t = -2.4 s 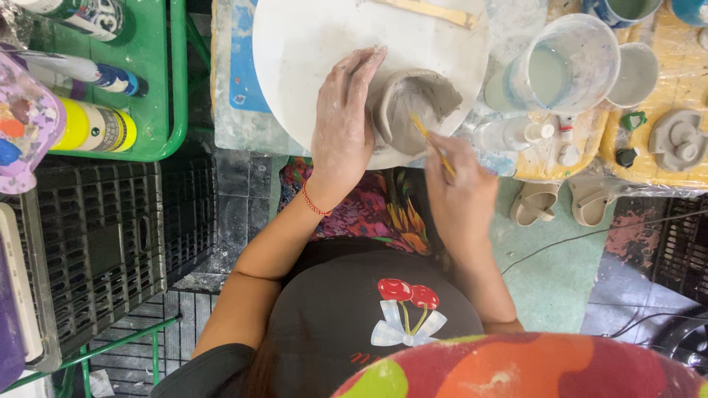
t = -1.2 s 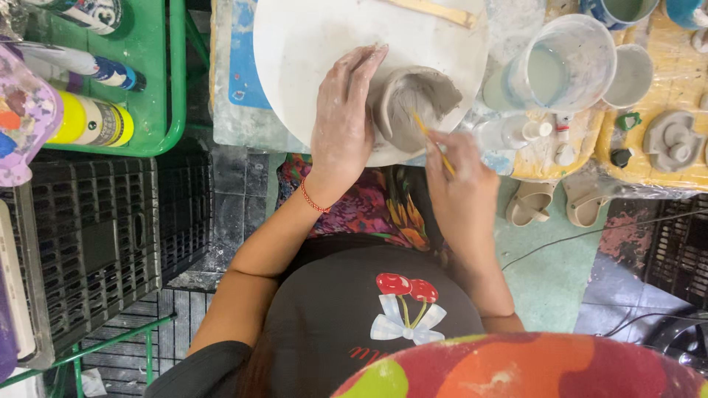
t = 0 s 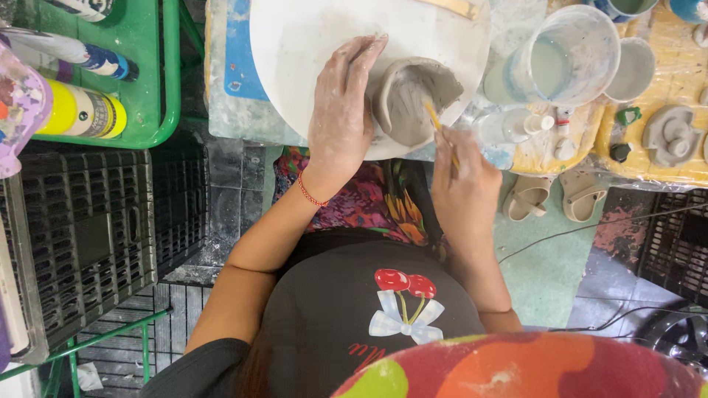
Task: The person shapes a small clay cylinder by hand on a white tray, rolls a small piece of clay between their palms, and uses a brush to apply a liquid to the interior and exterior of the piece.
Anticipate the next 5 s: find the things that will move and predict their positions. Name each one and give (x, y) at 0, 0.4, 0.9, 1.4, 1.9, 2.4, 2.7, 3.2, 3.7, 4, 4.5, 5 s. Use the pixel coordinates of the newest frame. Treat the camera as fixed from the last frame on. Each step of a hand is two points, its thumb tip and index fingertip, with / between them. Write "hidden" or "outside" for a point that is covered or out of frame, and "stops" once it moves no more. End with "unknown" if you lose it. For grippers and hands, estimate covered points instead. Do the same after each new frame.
yellow paintbrush: (441, 133) (439, 133) (449, 153) (462, 154) (457, 165) (451, 154) (449, 158) (445, 171) (459, 167) (427, 161) (429, 160) (439, 164)
left hand: (358, 105)/(380, 40) (358, 102)/(380, 42) (362, 101)/(379, 49) (361, 102)/(375, 59) (362, 99)/(373, 59) (360, 101)/(372, 62) (361, 101)/(372, 63) stops
right hand: (442, 142)/(446, 134) (442, 148)/(444, 142) (452, 162)/(455, 156) (458, 161)/(463, 158) (455, 164)/(460, 165) (458, 162)/(463, 168) (456, 165)/(460, 174) (440, 170)/(445, 170) (452, 166)/(458, 167) (427, 162)/(436, 162) (436, 161)/(443, 167) (441, 166)/(449, 170)

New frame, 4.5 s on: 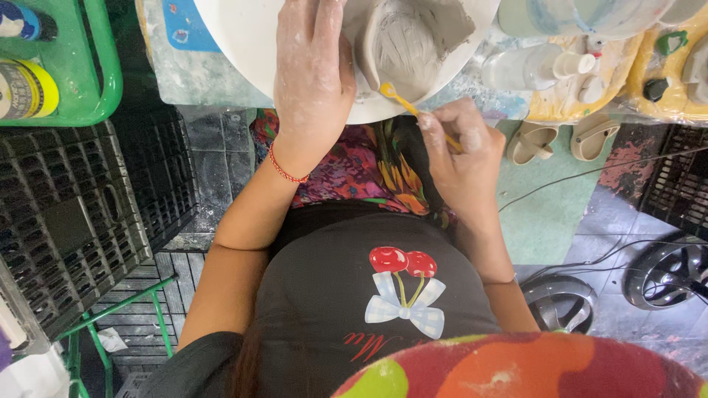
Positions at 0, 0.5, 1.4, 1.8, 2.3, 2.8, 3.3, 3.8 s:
yellow paintbrush: (421, 116) (433, 120) (434, 121) (458, 120) (445, 117) (493, 113) (464, 103) (463, 99)
right hand: (429, 117)/(438, 124) (436, 123)/(445, 127) (441, 122)/(454, 123) (456, 121)/(471, 120) (446, 118)/(463, 115) (499, 109)/(510, 115) (473, 111)/(477, 118) (467, 112)/(472, 120)

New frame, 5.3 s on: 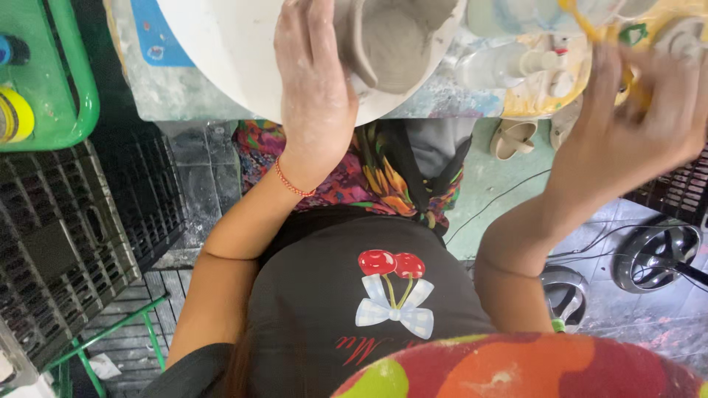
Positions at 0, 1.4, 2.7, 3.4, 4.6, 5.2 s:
yellow paintbrush: (606, 50) (441, 90) (451, 88) (448, 79) (441, 59) (435, 52)
right hand: (598, 66)/(604, 80) (449, 100)/(455, 100) (453, 98)/(464, 94) (449, 93)/(461, 88) (447, 72)/(456, 70) (442, 70)/(452, 64)

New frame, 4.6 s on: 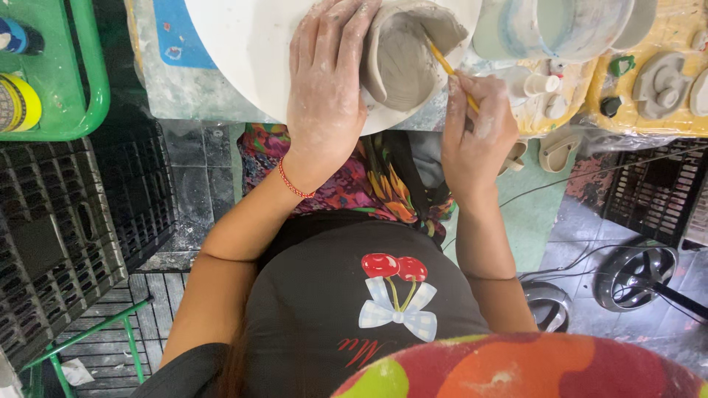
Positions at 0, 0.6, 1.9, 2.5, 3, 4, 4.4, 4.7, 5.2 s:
yellow paintbrush: (451, 73) (447, 67) (598, 37) (441, 114) (373, 118) (336, 145) (325, 139) (320, 139) (342, 134)
gray clay cylinder: (412, 54) (411, 56) (390, 72) (392, 70) (384, 72) (339, 81) (336, 79) (336, 80) (356, 77)
round white turntable tray: (333, 18) (333, 18) (332, 18) (340, 22) (343, 26) (340, 38) (340, 41) (339, 43) (334, 38)
left hand: (351, 83)/(365, 10) (350, 84)/(365, 11) (322, 62)/(349, 7) (358, 72)/(358, 14) (303, 64)/(336, 6) (250, 62)/(287, 18) (313, 63)/(307, 22) (310, 60)/(312, 24) (290, 68)/(315, 22)
right hand: (456, 86)/(465, 85) (453, 84)/(463, 79) (592, 59)/(604, 47) (451, 126)/(463, 124) (378, 135)/(392, 131) (332, 154)/(344, 159) (322, 148)/(329, 148) (319, 151)/(326, 154) (339, 157)/(350, 152)

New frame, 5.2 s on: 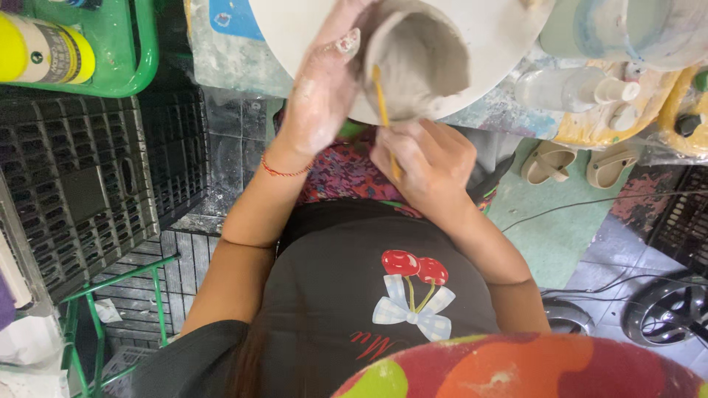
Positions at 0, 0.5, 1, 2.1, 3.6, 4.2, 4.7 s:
yellow paintbrush: (386, 122) (439, 119) (467, 105) (482, 126) (495, 119) (479, 109) (470, 107)
gray clay cylinder: (414, 62) (474, 39) (478, 40) (479, 41) (477, 49) stops
round white turntable tray: (400, 15) (391, 20) (391, 40) stops
left hand: (347, 43)/outside (384, 48)/(402, 3) (392, 57)/(398, 9) (401, 61)/(407, 12) (405, 56)/(416, 6) (405, 63)/(410, 20) (407, 76)/(419, 51)
right hand: (379, 146)/(393, 142) (441, 133)/(455, 126) (467, 114)/(480, 112) (486, 138)/(496, 136) (493, 117)/(504, 121) (484, 115)/(498, 115) (474, 118)/(487, 118)

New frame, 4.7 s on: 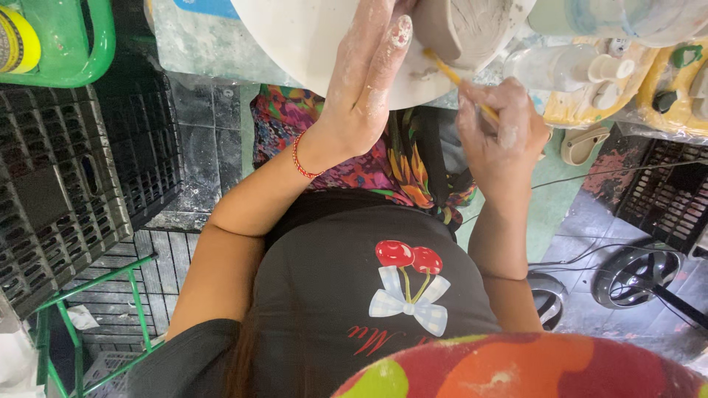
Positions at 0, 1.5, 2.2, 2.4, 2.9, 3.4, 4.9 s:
yellow paintbrush: (462, 86) (481, 101) (491, 101) (473, 103) (485, 102) (463, 112) (515, 116)
gray clay cylinder: (466, 24) (466, 26) (469, 27) (467, 27) (468, 27) (466, 26) (447, 38)
left hand: (396, 55)/(410, 25) (393, 52)/(396, 2) (393, 58)/(409, 24) (393, 58)/(407, 24) (391, 59)/(405, 18) (393, 58)/(408, 24) (342, 33)/outside
right hand: (466, 98)/(480, 98) (483, 101)/(493, 106) (494, 99)/(507, 105) (478, 107)/(490, 113) (487, 107)/(501, 110) (468, 119)/(480, 116) (509, 117)/(525, 124)

